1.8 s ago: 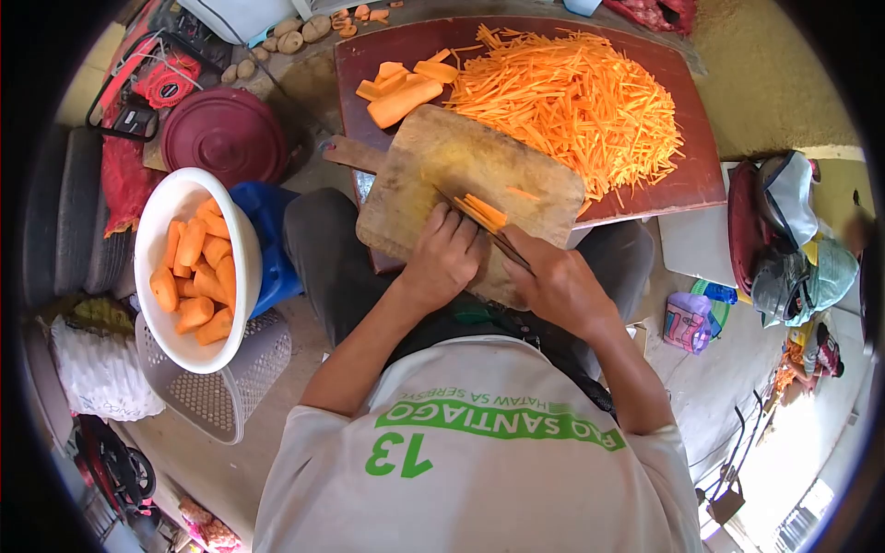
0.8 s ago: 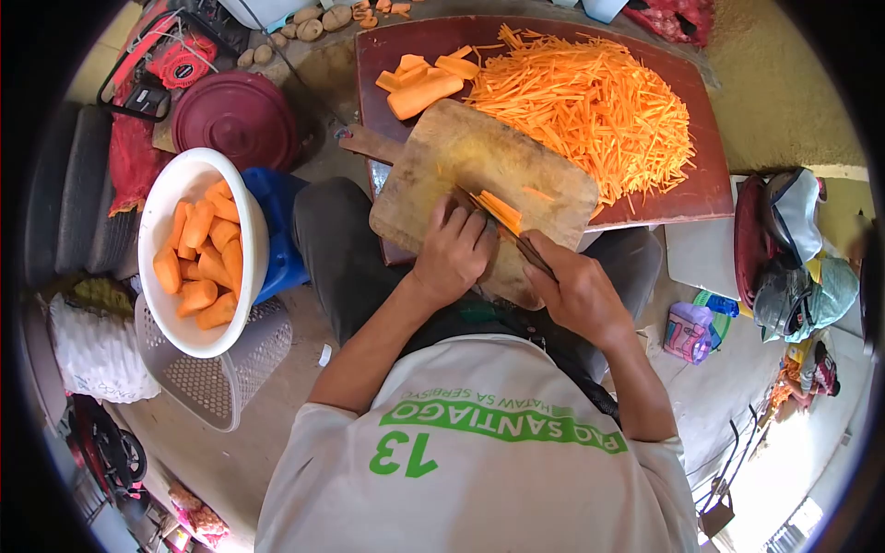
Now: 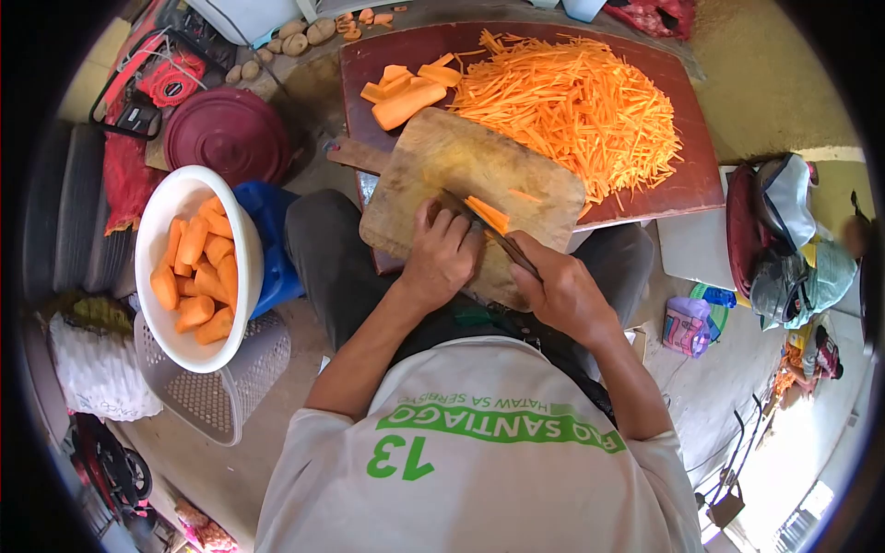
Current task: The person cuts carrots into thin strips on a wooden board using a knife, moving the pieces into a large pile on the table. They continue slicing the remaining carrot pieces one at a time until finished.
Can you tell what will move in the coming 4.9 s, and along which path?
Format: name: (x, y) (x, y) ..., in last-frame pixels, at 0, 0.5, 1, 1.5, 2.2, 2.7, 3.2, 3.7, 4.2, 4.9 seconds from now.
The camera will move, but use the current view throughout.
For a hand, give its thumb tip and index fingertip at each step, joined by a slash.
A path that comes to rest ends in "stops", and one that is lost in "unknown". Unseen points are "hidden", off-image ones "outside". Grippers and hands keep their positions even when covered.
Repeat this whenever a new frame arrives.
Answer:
kitchen knife: (492, 231) (495, 227) (576, 140) (610, 104) (615, 172) (565, 203) (547, 207) (545, 210) (547, 203) (514, 222)
flat carrot slice: (440, 75) (440, 75) (440, 75) (440, 75) (440, 75) (440, 75) (443, 73) (447, 69) (450, 180) (480, 196)
left hand: (474, 246)/(473, 235) (468, 235)/(465, 235) (471, 231)/(467, 232) (473, 228)/(469, 224) (604, 126)/(603, 89) (405, 95)/(404, 75) (447, 85)/(430, 54) (444, 69)/(446, 60) (458, 195)/(458, 156) (481, 222)/(480, 200)
right hand: (515, 272)/(514, 239) (521, 270)/(518, 236) (597, 173)/(601, 150) (631, 160)/(630, 122) (615, 215)/(608, 180) (586, 242)/(586, 206) (562, 244)/(563, 210) (561, 246)/(564, 212) (559, 237)/(558, 208) (533, 259)/(535, 221)

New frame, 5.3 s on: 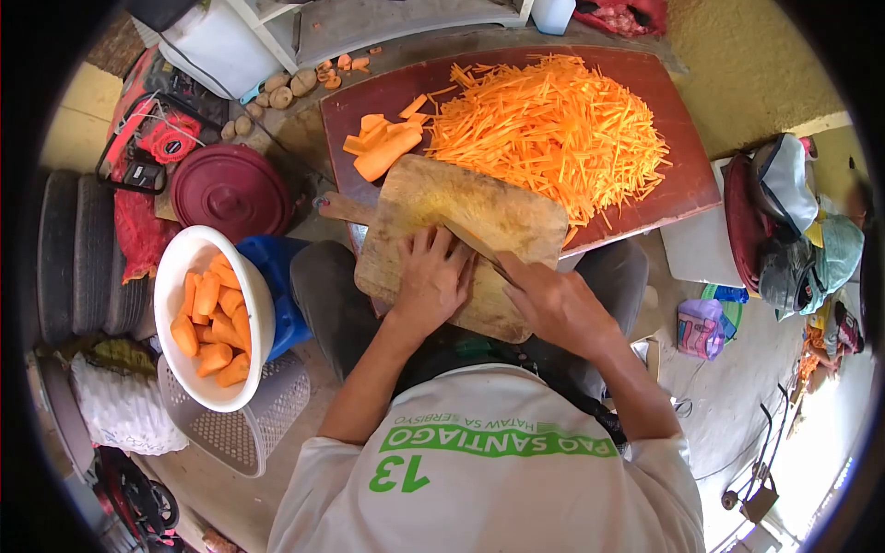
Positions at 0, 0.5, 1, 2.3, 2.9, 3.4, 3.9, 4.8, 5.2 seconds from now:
kitchen knife: (484, 253) (470, 244) (468, 248) (461, 257) (463, 259) (461, 259) (460, 261) (497, 226) (571, 166)
left hand: (469, 264)/(470, 244) (465, 261)/(467, 243) (466, 267)/(469, 247) (462, 268)/(461, 253) (458, 270)/(457, 257) (454, 268)/(455, 253) (457, 270)/(455, 255) (436, 259)/(432, 258) (478, 221)/(468, 209)
right hand: (509, 295)/(503, 251) (496, 283)/(487, 245) (497, 286)/(490, 248) (486, 290)/(476, 250) (494, 299)/(482, 262) (495, 297)/(484, 259) (494, 297)/(482, 261) (523, 252)/(522, 222) (596, 211)/(588, 175)

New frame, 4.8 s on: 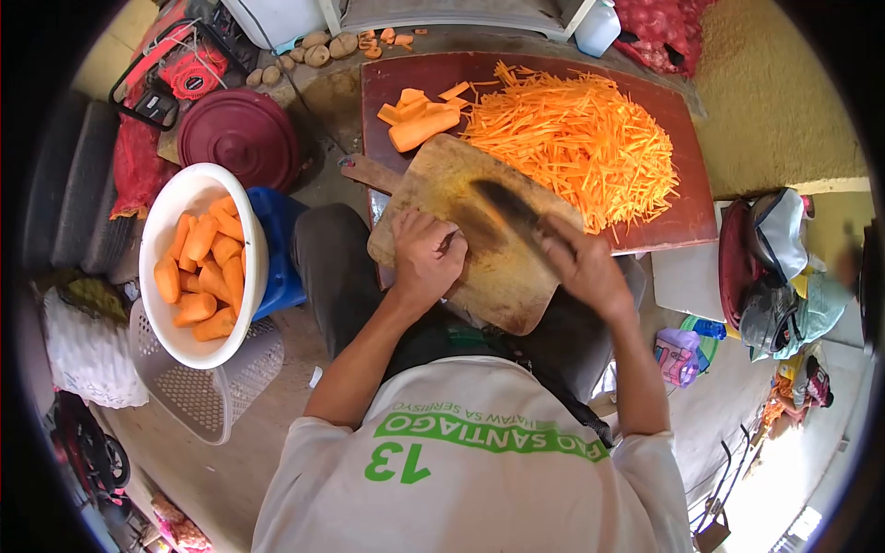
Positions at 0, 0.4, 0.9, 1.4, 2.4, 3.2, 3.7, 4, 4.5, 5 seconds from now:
kitchen knife: (523, 217) (604, 175) (610, 216) (534, 248) (527, 235) (534, 243) (515, 229) (516, 249) (502, 236) (498, 236)
flat carrot slice: (389, 115) (389, 115) (389, 115) (384, 112) (484, 229) (482, 205) (483, 221) (482, 233) (480, 227) (482, 225)
left hand: (456, 238)/(453, 237) (509, 208)/(503, 194) (568, 140)/(570, 114) (380, 103)/(381, 87) (487, 243)/(482, 210) (491, 243)/(484, 218) (494, 255)/(499, 238) (487, 254)/(496, 236) stops
right hand: (545, 246)/(546, 219) (618, 220)/(619, 186) (618, 262)/(611, 232) (557, 287)/(550, 255) (542, 268)/(542, 238) (545, 276)/(548, 242) (529, 265)/(529, 233) (532, 294)/(534, 252) (517, 276)/(521, 239) (515, 282)/(518, 246)

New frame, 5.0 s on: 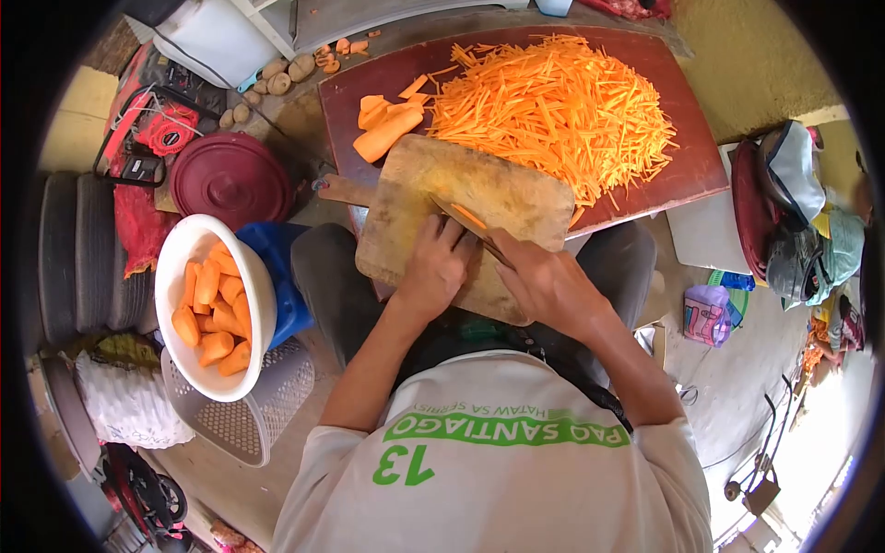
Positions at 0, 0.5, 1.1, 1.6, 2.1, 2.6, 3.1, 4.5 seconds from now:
kitchen knife: (476, 231) (471, 233) (461, 234) (458, 234) (459, 238) (462, 244) (460, 244) (487, 256)
left hand: (470, 253)/(475, 234) (466, 252)/(473, 230) (463, 257)/(467, 237) (465, 258)/(465, 241) (461, 260)/(464, 238) (462, 258)/(458, 245) (459, 259)/(458, 242) (454, 245)/(451, 235)
right hand: (502, 276)/(498, 237) (497, 271)/(490, 235) (493, 275)/(483, 232) (491, 277)/(484, 238) (490, 278)/(483, 238) (489, 282)/(482, 240) (488, 279)/(480, 239) (506, 286)/(500, 246)

